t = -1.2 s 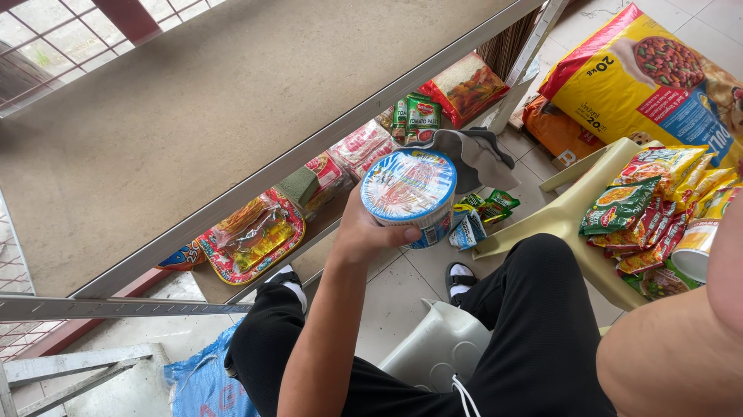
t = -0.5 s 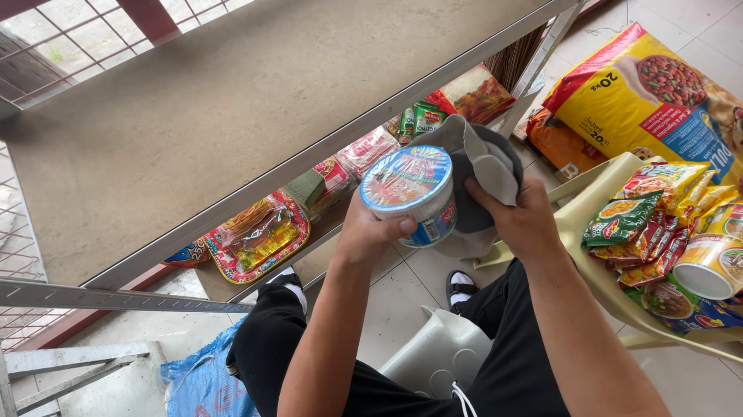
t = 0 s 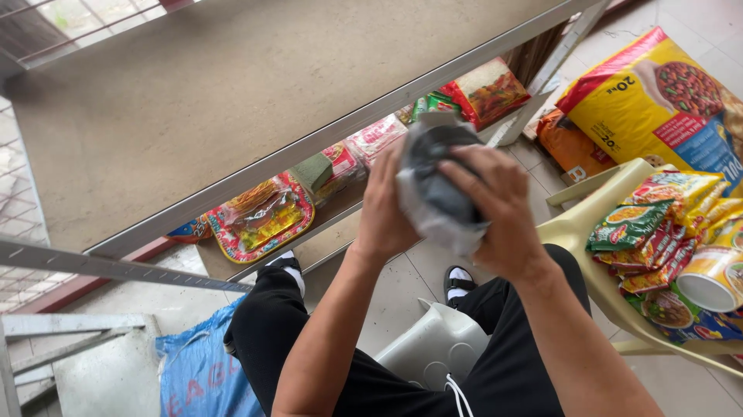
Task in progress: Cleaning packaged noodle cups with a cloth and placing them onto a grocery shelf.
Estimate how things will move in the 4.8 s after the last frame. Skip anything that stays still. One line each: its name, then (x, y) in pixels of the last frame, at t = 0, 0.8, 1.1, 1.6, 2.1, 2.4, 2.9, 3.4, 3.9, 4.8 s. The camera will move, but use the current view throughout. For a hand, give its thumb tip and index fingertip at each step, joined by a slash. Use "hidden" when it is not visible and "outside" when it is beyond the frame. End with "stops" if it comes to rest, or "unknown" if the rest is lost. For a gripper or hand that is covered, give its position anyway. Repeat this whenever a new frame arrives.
blue and white noodle cup: (424, 180) (437, 163) (429, 184) (441, 195) (444, 184) (442, 186) (445, 178) (451, 177) (439, 174) (457, 179)
gray and white cloth: (441, 188) (441, 214) (464, 196) (473, 198) (467, 206) (478, 198) (461, 227) (462, 223) (513, 226) (472, 228)
left hand: (446, 203)/(419, 136) (438, 192)/(413, 137) (462, 208)/(422, 137) (462, 204)/(443, 145) (458, 206)/(442, 143) (458, 210)/(437, 145) (417, 170)/(461, 169) (418, 172)/(462, 168) (398, 164)/(441, 154) (427, 175)/(481, 179)
right hand: (442, 221)/(444, 168) (436, 259)/(432, 197) (457, 231)/(453, 170) (461, 230)/(460, 171) (457, 236)/(455, 180) (470, 222)/(478, 171) (434, 245)/(461, 206) (448, 234)/(498, 184) (494, 226)/(536, 180) (445, 232)/(475, 191)

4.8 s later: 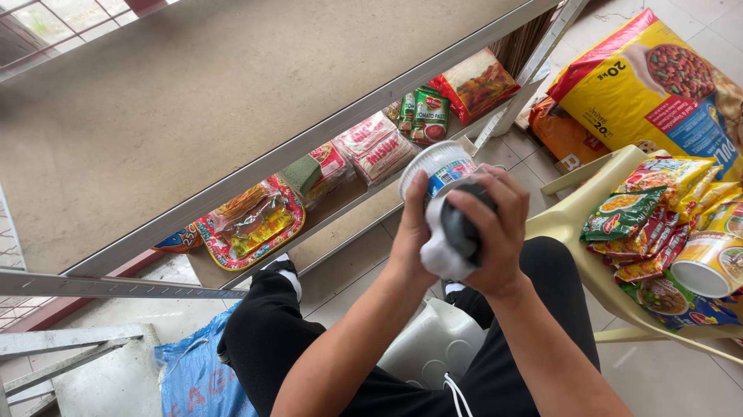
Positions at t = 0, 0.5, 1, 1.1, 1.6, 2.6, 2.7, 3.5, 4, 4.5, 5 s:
blue and white noodle cup: (442, 180) (444, 189) (439, 188) (450, 189) (451, 197) (435, 193) (438, 190) (438, 191) (440, 190) (435, 194) (430, 180)
gray and white cloth: (455, 232) (472, 222) (495, 208) (523, 205) (519, 204) (504, 216) (506, 218) (481, 233) (485, 230) (483, 229) (446, 249)
left hand: (411, 177)/(467, 179) (407, 176)/(467, 170) (406, 172)/(455, 170) (415, 178)/(453, 171) (416, 182)/(450, 176) (381, 169)/(432, 164) (387, 170)/(438, 169) (408, 182)/(440, 180) (411, 181)/(446, 180) (415, 188)/(435, 175) (396, 178)/(438, 176)
right hand: (430, 236)/(457, 194) (459, 224)/(490, 164) (474, 208)/(496, 171) (502, 200)/(516, 163) (503, 209)/(509, 168) (481, 227)/(504, 179) (474, 238)/(497, 185) (461, 247)/(479, 199) (472, 243)/(488, 193) (465, 252)/(480, 198) (436, 269)/(440, 232)

